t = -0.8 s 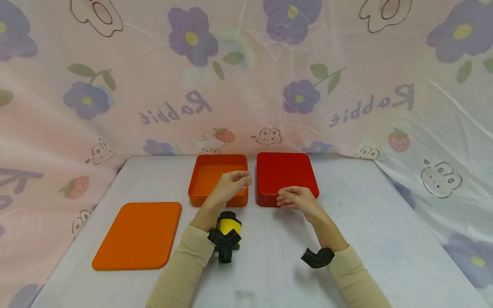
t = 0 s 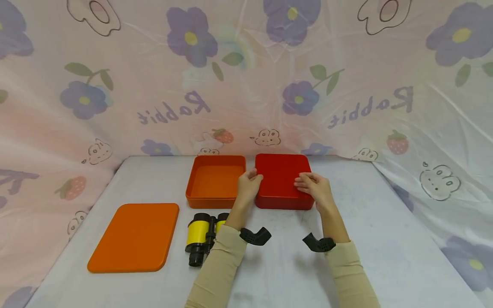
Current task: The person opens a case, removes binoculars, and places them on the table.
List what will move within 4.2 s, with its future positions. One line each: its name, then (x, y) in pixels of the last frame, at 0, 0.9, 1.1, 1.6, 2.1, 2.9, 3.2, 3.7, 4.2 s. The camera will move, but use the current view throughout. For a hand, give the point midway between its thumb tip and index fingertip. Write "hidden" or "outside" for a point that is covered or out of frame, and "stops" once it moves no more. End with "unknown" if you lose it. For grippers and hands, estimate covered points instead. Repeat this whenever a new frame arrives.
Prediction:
red square lid: (284, 175) (284, 175) (286, 176) (285, 176) (285, 176) (284, 174) (286, 170) (292, 167) (296, 168)
right hand: (304, 175) (323, 177) (320, 178) (316, 180) (315, 180) (317, 176) (319, 172) (326, 168) (328, 169)

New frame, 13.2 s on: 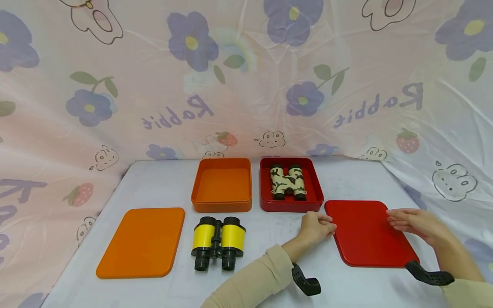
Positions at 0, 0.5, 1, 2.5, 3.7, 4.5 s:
left hand: (339, 225) (333, 210) (323, 195) (285, 174) (279, 176) (281, 178)
right hand: (392, 217) (374, 203) (356, 192) (312, 174) (308, 176) (306, 176)

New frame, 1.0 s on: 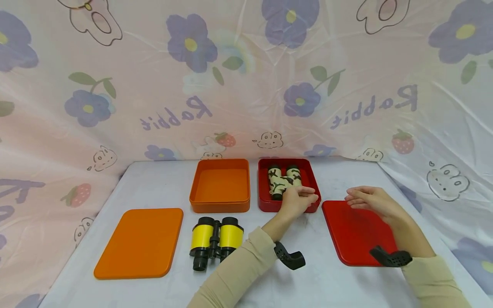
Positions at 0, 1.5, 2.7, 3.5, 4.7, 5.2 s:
left hand: (320, 196) (282, 174) (277, 176) (278, 178) (277, 171) (276, 167)
right hand: (352, 192) (309, 175) (306, 176) (303, 176) (304, 175) (308, 172)

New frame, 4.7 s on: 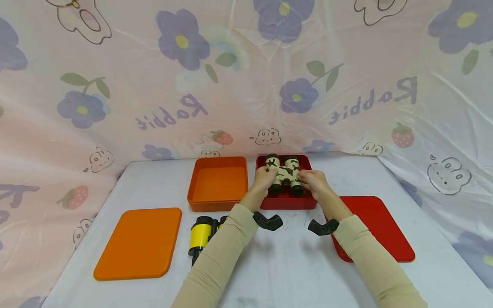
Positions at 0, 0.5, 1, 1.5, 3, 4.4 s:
camouflage binoculars: (284, 175) (288, 171) (288, 171) (289, 171) (295, 180) (298, 204)
left hand: (275, 169) (274, 165) (276, 167) (277, 167) (279, 176) (282, 201)
right hand: (302, 172) (306, 168) (308, 167) (309, 166) (315, 175) (319, 198)

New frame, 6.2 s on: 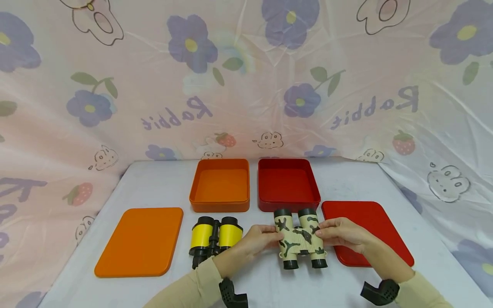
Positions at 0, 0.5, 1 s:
right hand: (317, 234) (318, 244) unknown

